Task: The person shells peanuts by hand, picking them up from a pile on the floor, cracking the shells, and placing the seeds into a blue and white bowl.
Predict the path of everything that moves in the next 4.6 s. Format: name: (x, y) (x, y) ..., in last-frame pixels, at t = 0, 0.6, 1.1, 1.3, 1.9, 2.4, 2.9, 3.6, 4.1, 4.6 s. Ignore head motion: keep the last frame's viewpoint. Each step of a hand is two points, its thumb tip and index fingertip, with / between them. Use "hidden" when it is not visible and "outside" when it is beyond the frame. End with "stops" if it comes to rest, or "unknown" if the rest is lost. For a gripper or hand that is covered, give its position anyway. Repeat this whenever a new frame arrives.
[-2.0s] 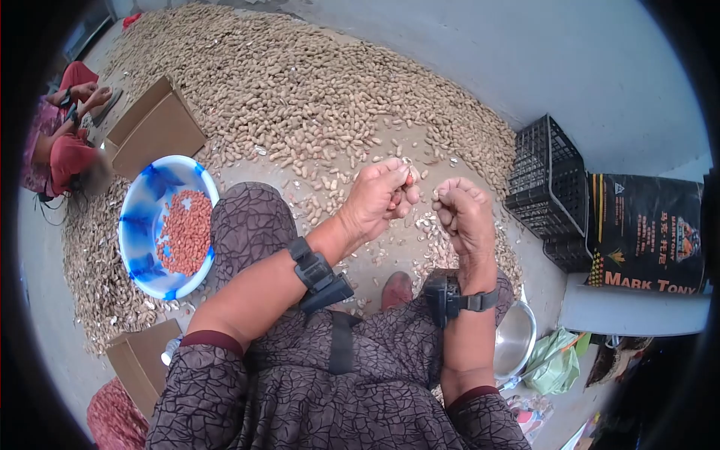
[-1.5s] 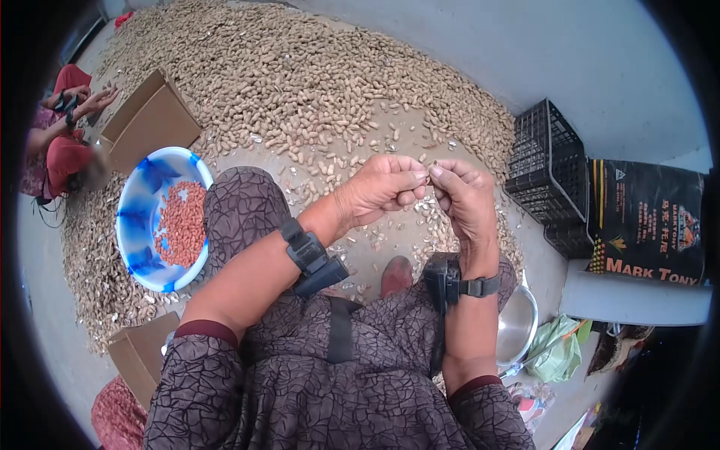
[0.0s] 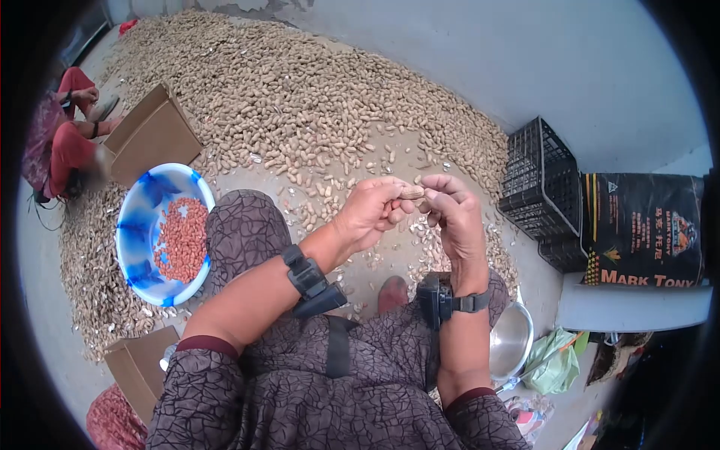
tan peanut pod: (413, 192) (418, 193) (412, 193) (417, 193) (419, 191) (424, 186) (415, 168) (402, 174) (408, 171) (409, 175)
left hand: (408, 188)/(417, 192) (410, 182)/(417, 189) (408, 185)/(418, 194) (417, 191)/(432, 194) (415, 182)/(429, 207) (428, 189)/(435, 196) (413, 165)/(428, 166) (397, 168)/(410, 170) (403, 162)/(416, 167) (406, 163)/(410, 183)
right hand: (435, 186)/(426, 185) (427, 189)/(426, 192) (414, 196)/(407, 187) (414, 199)/(401, 190) (421, 192)/(407, 182) (421, 185)/(408, 176) (422, 165)/(413, 174) (411, 170)/(405, 175) (420, 169)/(413, 175) (415, 177)/(411, 181)

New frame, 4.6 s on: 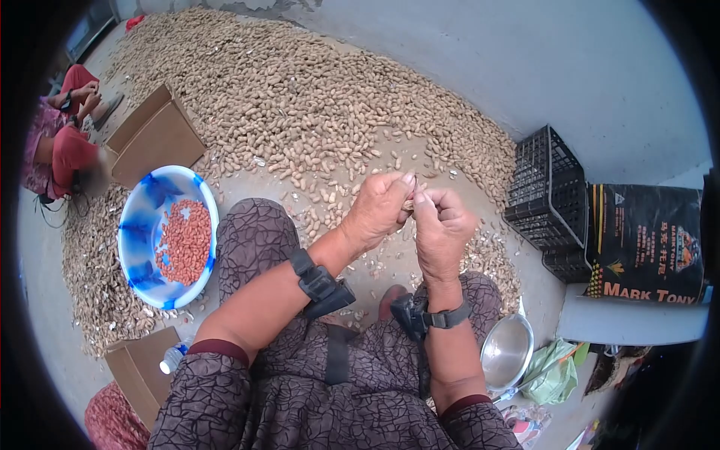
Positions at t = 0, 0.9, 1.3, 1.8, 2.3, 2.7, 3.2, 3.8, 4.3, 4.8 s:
tan peanut pod: (414, 191) (422, 198) (420, 209) hidden hidden hidden hidden hidden hidden hidden
tan peanut pod: hidden hidden hidden hidden (429, 222) (420, 207) (419, 214) (418, 220) (418, 216) (419, 214)
left hand: (412, 177)/(416, 199) (418, 188)/(431, 210) (407, 185)/(412, 215) (415, 203)/(422, 214) (426, 214)/(431, 221) (420, 203)/(422, 210) (417, 209)/(421, 215) (417, 217)/(417, 227) (418, 213)/(417, 221) (413, 213)/(409, 223)
right hand: (420, 194)/(416, 197) (447, 201)/(438, 193) (419, 212)/(419, 210) (489, 186)/(464, 207) (449, 185)/(416, 201) (425, 210)/(423, 207) (428, 213)/(424, 207) (427, 219)/(424, 220) (428, 214)/(425, 214) (427, 211)/(425, 217)

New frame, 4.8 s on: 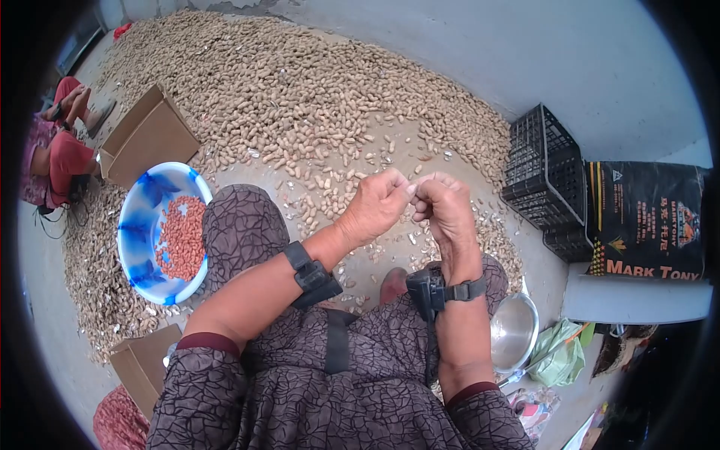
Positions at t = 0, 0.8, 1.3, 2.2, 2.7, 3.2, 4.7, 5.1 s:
tan peanut pod: (412, 189) (403, 190) (396, 172) (398, 176) (406, 177) (405, 175) hidden hidden
left hand: (405, 188)/(402, 199) (401, 185)/(393, 188) (390, 161)/(397, 171) (400, 164)/(401, 175) (409, 168)/(403, 186) (404, 164)/(405, 183) (173, 141)/(182, 140) (405, 178)/(408, 176)
right hand: (419, 185)/(418, 191) (407, 193)/(405, 196) (404, 175)/(401, 178) (401, 181)/(401, 179) (412, 180)/(410, 180) (410, 183)/(410, 182) (425, 168)/(419, 167) (424, 173)/(416, 171)

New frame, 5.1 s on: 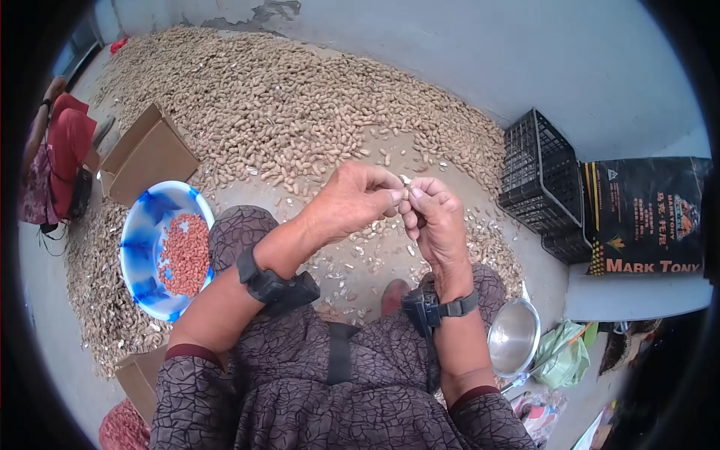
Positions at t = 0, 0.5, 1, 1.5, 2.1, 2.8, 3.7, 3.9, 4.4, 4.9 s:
tan peanut pod: (405, 190) (387, 193) (393, 201) (394, 199) (397, 200) (372, 213) (303, 235) (307, 225) hidden hidden
left hand: (399, 195)/(402, 192) (383, 199)/(386, 202) (387, 206)/(388, 212) (397, 196)/(391, 208) (386, 191)/(397, 200) (365, 217)/(379, 215) (304, 242)/(320, 233) (308, 241)/(327, 230) (299, 198)/(313, 200) (278, 160)/(297, 157)
right hand: (417, 188)/(410, 186) (397, 194)/(390, 194) (400, 201)/(395, 202) (402, 198)/(398, 200) (416, 196)/(411, 195) (380, 220)/(372, 213) (310, 239)/(306, 239) (317, 226)/(314, 229) (354, 222)/(353, 230) (344, 262)/(349, 255)

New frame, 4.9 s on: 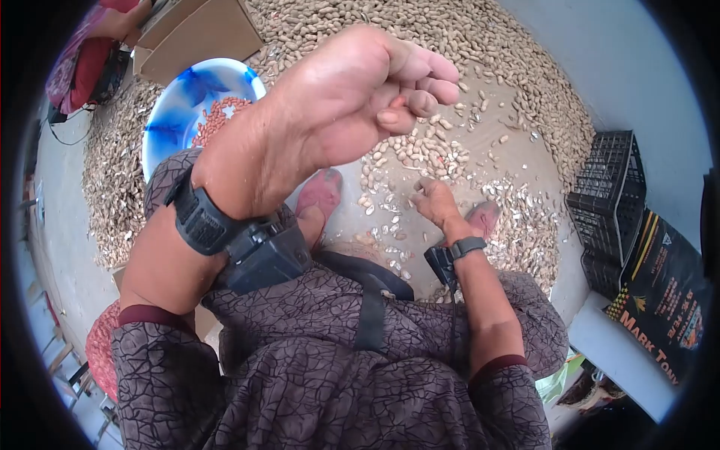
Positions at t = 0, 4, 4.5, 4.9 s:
handful of unshelled peanuts: hidden hidden (401, 228) (490, 222)
left hand: (428, 68)/(451, 74) (451, 29)/(477, 41) (491, 71)/(506, 76) (495, 115)/(503, 125)
right hand: (409, 199)/(416, 193) (384, 169)/(376, 175) (392, 218)/(383, 217) (487, 204)/(477, 193)

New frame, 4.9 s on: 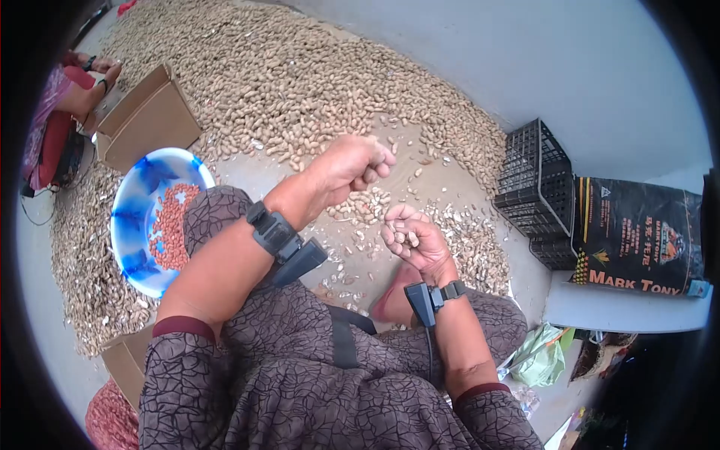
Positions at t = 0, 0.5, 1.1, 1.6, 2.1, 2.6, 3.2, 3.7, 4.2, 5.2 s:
handful of unshelled peanuts: (405, 237) (432, 220) (448, 214) (449, 235) (443, 245) (440, 233) (445, 230) (446, 235) (436, 232) hidden
tan peanut pod: hidden (425, 196) (439, 183) (446, 199) (436, 212) (439, 196) (431, 191) (430, 195) (423, 200) (422, 197)
left hand: (381, 155)/(390, 161) (423, 192)/(430, 192) (440, 175)/(451, 176) (452, 203)/(462, 200) (442, 226)/(461, 212) (439, 196)/(453, 196) (429, 189)/(439, 184) (427, 194)/(433, 195) (414, 196)/(419, 194) (415, 187)/(416, 198)
right hand: (399, 224)/(388, 218) (430, 195)/(423, 183) (453, 190)/(440, 187) (447, 201)/(434, 183) (437, 207)/(420, 195) (453, 189)/(425, 191) (442, 189)/(430, 185) (440, 196)/(428, 194) (429, 206)/(420, 199) (431, 201)/(429, 201)

